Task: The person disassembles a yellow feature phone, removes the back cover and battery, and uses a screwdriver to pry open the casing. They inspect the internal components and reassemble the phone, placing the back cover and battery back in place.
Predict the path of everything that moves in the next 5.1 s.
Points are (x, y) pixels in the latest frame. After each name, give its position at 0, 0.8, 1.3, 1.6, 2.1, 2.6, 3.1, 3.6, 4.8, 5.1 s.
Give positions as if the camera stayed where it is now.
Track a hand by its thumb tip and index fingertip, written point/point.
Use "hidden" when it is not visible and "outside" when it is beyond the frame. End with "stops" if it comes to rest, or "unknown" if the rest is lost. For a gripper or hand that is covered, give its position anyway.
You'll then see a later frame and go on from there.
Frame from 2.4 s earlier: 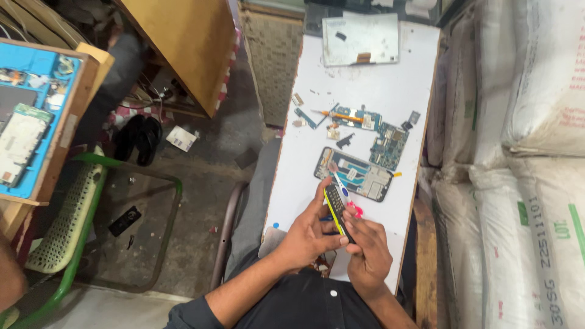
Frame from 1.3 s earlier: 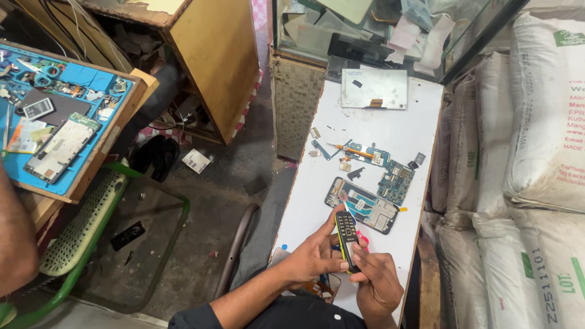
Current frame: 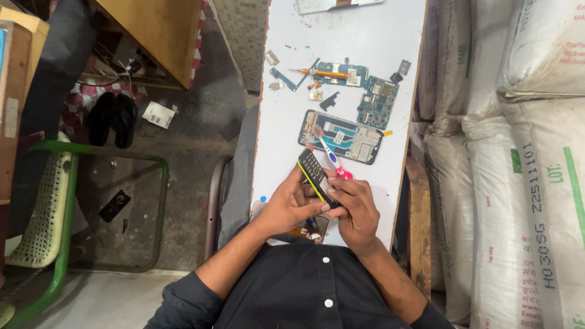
black and yellow feature phone: (319, 179) (281, 143) (280, 141) (279, 144) (282, 146) (280, 146) (287, 155) (299, 163) (299, 174) (295, 173)
orange-handled screwdriver: (322, 73) (322, 73) (322, 73) (322, 73) (325, 73) (350, 112) (347, 198) (337, 194) (337, 186) (334, 196)
left hand: (325, 207)/(310, 145) (291, 166)/(275, 123) (294, 164)/(276, 119) (292, 166)/(273, 120) (294, 171)/(276, 125) (292, 172)/(261, 117) (283, 169)/(272, 126) (308, 186)/(281, 133) (306, 184)/(305, 146) (285, 167)/(295, 166)
right hand: (324, 210)/(331, 188) (349, 196)/(361, 186) (436, 189)/(440, 177) (405, 183)/(411, 171) (337, 81)/(339, 70) (355, 117)/(365, 105) (353, 208)/(348, 185) (346, 206)/(340, 189) (340, 195)/(338, 183) (336, 202)/(333, 189)

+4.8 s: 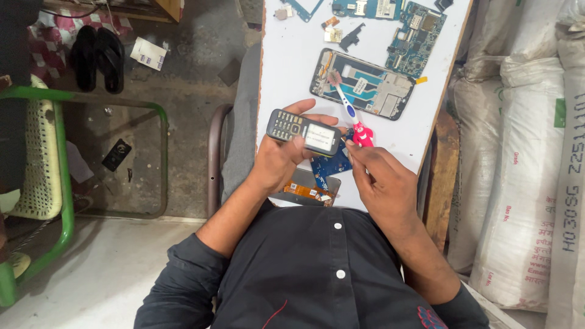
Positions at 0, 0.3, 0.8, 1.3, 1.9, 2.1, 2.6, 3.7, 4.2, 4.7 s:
black and yellow feature phone: (304, 133) (299, 132) (310, 128) (310, 127) (313, 131) (303, 130) (308, 136) (291, 134) (297, 135) (302, 134)
orange-handled screwdriver: (348, 146) (344, 159) (358, 176) (358, 170) (363, 173) (356, 169) (357, 174) (346, 170) (342, 154) hidden
left hand: (311, 144)/(311, 100) (288, 124)/(300, 124) (310, 137)/(290, 93) (316, 135)/(297, 92) (320, 140)/(296, 105) (318, 136)/(288, 110) (317, 132)/(296, 116) (279, 126)/(294, 117) (280, 117)/(298, 121) (293, 116)/(305, 116)
right hand: (351, 158)/(349, 144) (346, 165)/(343, 150) (343, 169)/(346, 156) (343, 168)/(346, 160) (345, 166)/(351, 158) (344, 167)/(347, 155) (342, 164)/(348, 154) (334, 167)/(334, 152) (347, 159)/(336, 151) (339, 156)/(340, 141)

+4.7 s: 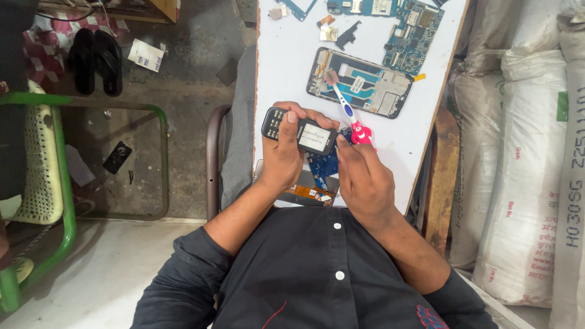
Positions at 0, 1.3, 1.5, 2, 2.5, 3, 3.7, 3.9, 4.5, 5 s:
black and yellow feature phone: (300, 132) (301, 124) (296, 121) (291, 127) (292, 130) (294, 129) (287, 138) (288, 141) (296, 149) (300, 152)
orange-handled screwdriver: hidden hidden hidden hidden (335, 154) (338, 156) (348, 180) (349, 181) stops
left hand: (290, 114)/(303, 113) (321, 120)/(313, 115) (311, 112)/(304, 109) (296, 126)/(297, 110) (304, 135)/(300, 113) (305, 135)/(302, 113) (262, 149)/(296, 130) (258, 154)/(297, 137) (271, 164)/(306, 148) (279, 167)/(312, 149)
right hand: (338, 154)/(338, 139) (342, 156)/(336, 138) (338, 153)/(332, 135) (338, 160)/(333, 146) (338, 163)/(334, 149) (337, 161)/(338, 146) (335, 176)/(330, 160) (339, 179)/(333, 164) stops

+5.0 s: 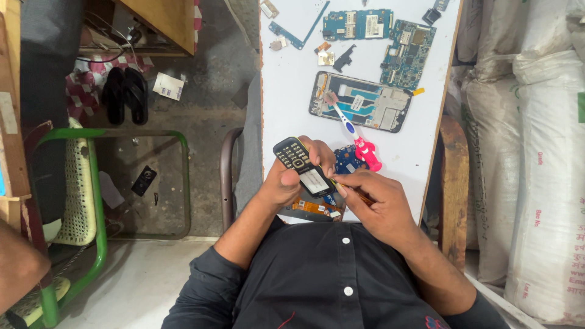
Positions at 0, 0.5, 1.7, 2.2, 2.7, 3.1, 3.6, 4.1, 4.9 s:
black and yellow feature phone: (303, 166) (308, 159) (308, 156) (310, 156) (314, 152) (314, 154) (314, 155) (301, 143) (309, 147)
orange-handled screwdriver: (357, 193) (356, 193) (350, 190) (347, 190) (353, 195) (352, 195) (352, 190) (354, 197) (348, 184)
left hand: (283, 182)/(315, 163) (309, 148)/(296, 116) (318, 143)/(304, 125) (319, 142)/(304, 123) (335, 164)/(311, 107) (326, 164)/(298, 102) (322, 168)/(295, 99) (310, 148)/(276, 95) (324, 158)/(285, 103)
right hand: (343, 191)/(337, 179) (342, 188)/(334, 174) (336, 183)/(334, 168) (335, 185)/(334, 168) (337, 179)/(336, 170) (335, 181)/(336, 173) (335, 183)/(333, 171) (337, 183)/(337, 171) (336, 181)/(338, 164)

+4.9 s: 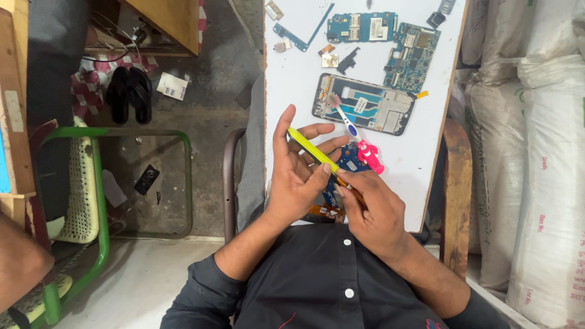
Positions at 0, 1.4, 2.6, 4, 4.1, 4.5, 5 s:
black and yellow feature phone: (314, 154) (312, 164) (319, 164) (325, 161) (325, 163) (329, 164) (330, 165)
orange-handled screwdriver: (352, 191) hidden (340, 174) (358, 189) (361, 191) (362, 188) (371, 189)
left hand: (329, 164)/(290, 109) (299, 140)/(310, 126) (312, 141)/(324, 128) (334, 161)/(301, 108) (334, 162)/(301, 107) (334, 165)/(310, 108) (334, 164)/(314, 107)
right hand: (340, 187)/(343, 170) (341, 190)/(336, 177) (339, 178)/(338, 166) (344, 178)/(343, 168) (345, 181)/(343, 169) (346, 184)/(344, 172) (357, 180)/(359, 169)

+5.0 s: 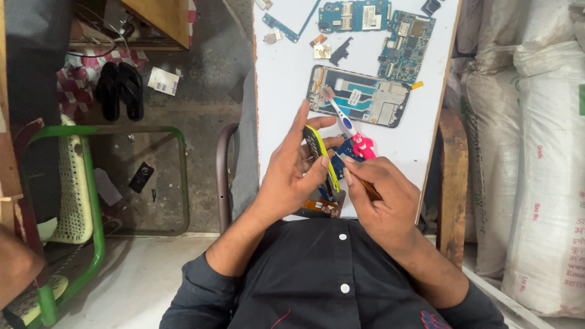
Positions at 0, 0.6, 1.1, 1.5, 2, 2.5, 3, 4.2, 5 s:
black and yellow feature phone: (322, 160) (324, 158) (325, 162) (329, 165) (329, 164) (325, 163) (331, 166) (338, 159) (334, 166)
orange-handled screwdriver: (364, 184) (365, 187) (357, 177) (369, 190) (370, 194) (369, 199) (368, 200) hidden hidden
left hand: (326, 159)/(304, 100) (333, 167)/(311, 105) (334, 174)/(328, 114) (335, 168)/(331, 113) (336, 174)/(328, 113) (339, 176)/(323, 113) (342, 176)/(318, 122) (352, 177)/(329, 118) (346, 184)/(327, 125)
right hand: (349, 174)/(351, 163) (349, 178)/(346, 164) (352, 181)/(347, 169) (355, 184)/(352, 169) (353, 185)/(353, 174) (353, 189)/(351, 173) (353, 186)/(351, 171) (385, 150)/(383, 145) (366, 172)/(364, 161)

